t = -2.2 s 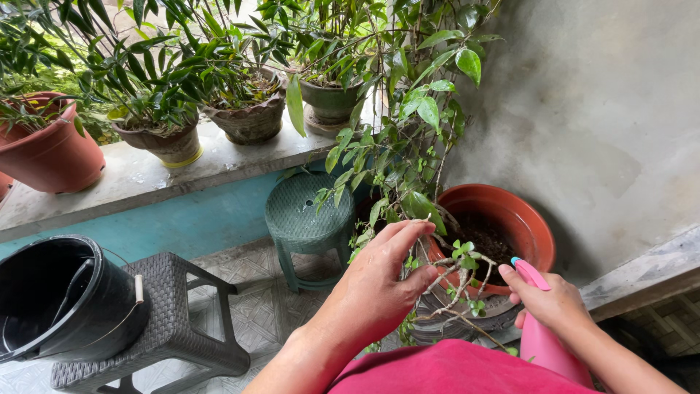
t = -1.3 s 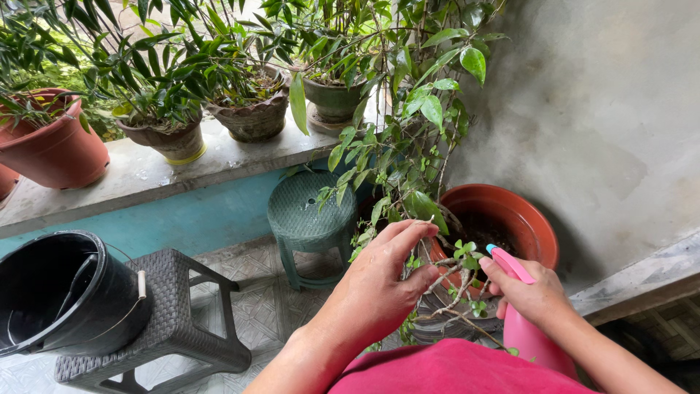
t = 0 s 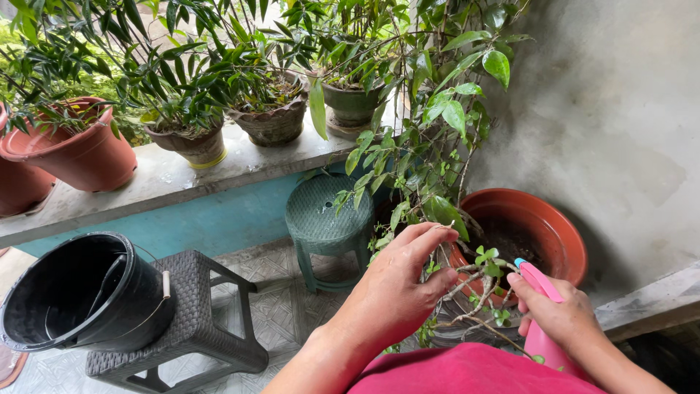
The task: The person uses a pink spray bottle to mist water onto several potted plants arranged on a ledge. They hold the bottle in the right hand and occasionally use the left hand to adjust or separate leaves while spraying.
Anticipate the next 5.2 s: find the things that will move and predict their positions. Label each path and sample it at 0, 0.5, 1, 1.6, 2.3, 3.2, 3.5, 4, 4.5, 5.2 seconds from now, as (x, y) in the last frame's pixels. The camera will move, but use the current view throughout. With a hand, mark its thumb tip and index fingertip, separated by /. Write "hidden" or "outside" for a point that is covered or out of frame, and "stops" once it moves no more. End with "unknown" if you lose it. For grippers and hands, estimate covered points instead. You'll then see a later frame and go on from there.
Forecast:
pink spray bottle: (549, 332) (548, 333) (550, 330) (558, 325) (559, 328) (572, 339) (578, 342) (574, 339) (558, 334) (551, 332)
left hand: (456, 276)/(455, 235) (454, 277)/(454, 237) (457, 278)/(455, 238) (450, 229)/(455, 191) (453, 226)/(458, 185) (451, 239)/(459, 198) (452, 240)/(461, 199) (453, 240)/(461, 200) stops
right hand: (512, 276)/(525, 306) (511, 278)/(518, 294) (514, 277)/(525, 301) (513, 257)/(527, 286) (512, 259)/(527, 290) (530, 271)/(538, 288) (534, 274)/(548, 303) (532, 268)/(542, 290) (504, 267)/(517, 296) (503, 271)/(510, 293)

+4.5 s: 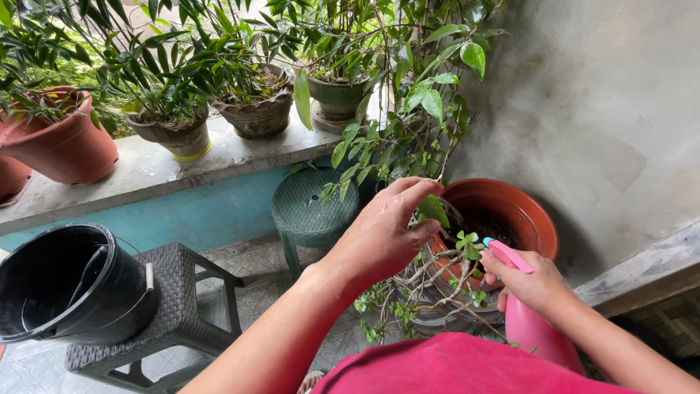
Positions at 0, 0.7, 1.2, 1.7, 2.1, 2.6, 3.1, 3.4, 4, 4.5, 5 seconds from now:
pink spray bottle: (533, 315) (527, 313) (527, 312) (524, 317) (517, 305) (504, 290) (481, 272) (454, 275) (402, 283) (400, 275) (383, 251)
left hand: (434, 226)/(439, 187) (434, 229)/(437, 191) (433, 230)/(435, 192) (432, 234)/(435, 197) (433, 239)/(433, 203) (416, 238)/(416, 205) (377, 203)/(387, 173) (358, 201)/(373, 175) (344, 214)/(366, 190) (335, 204)/(357, 181) (316, 192)/(336, 167)
right hand: (483, 254)/(495, 281) (482, 257)/(489, 278) (483, 257)/(485, 272) (479, 263)/(486, 280) (474, 252)/(482, 277) (466, 239)/(471, 252) (460, 207)/(466, 222) (455, 202)/(454, 216) (422, 216)/(421, 227) (422, 209)/(417, 229) (403, 188)/(400, 203)

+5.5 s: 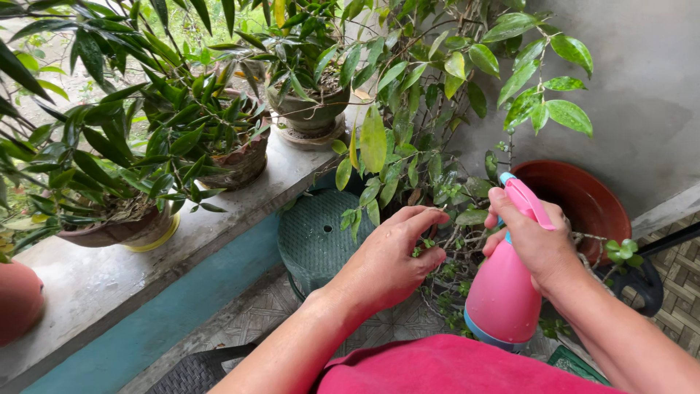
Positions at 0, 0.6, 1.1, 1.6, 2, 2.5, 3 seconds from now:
pink spray bottle: (509, 270) (471, 249) (454, 240) (445, 242) (447, 250) (474, 292) (509, 311)
left hand: (444, 257)/(446, 219) (399, 257)/(400, 217) (377, 248)/(376, 211) (368, 245)/(368, 207) (374, 250)/(373, 212) (392, 271)/(391, 232) (424, 283)/(423, 242)
right hand: (493, 193)/(489, 216) (441, 185)/(448, 205) (424, 179)/(432, 196) (421, 183)/(427, 199) (421, 190)/(429, 212) (442, 234)/(453, 257) (474, 259)/(485, 278)

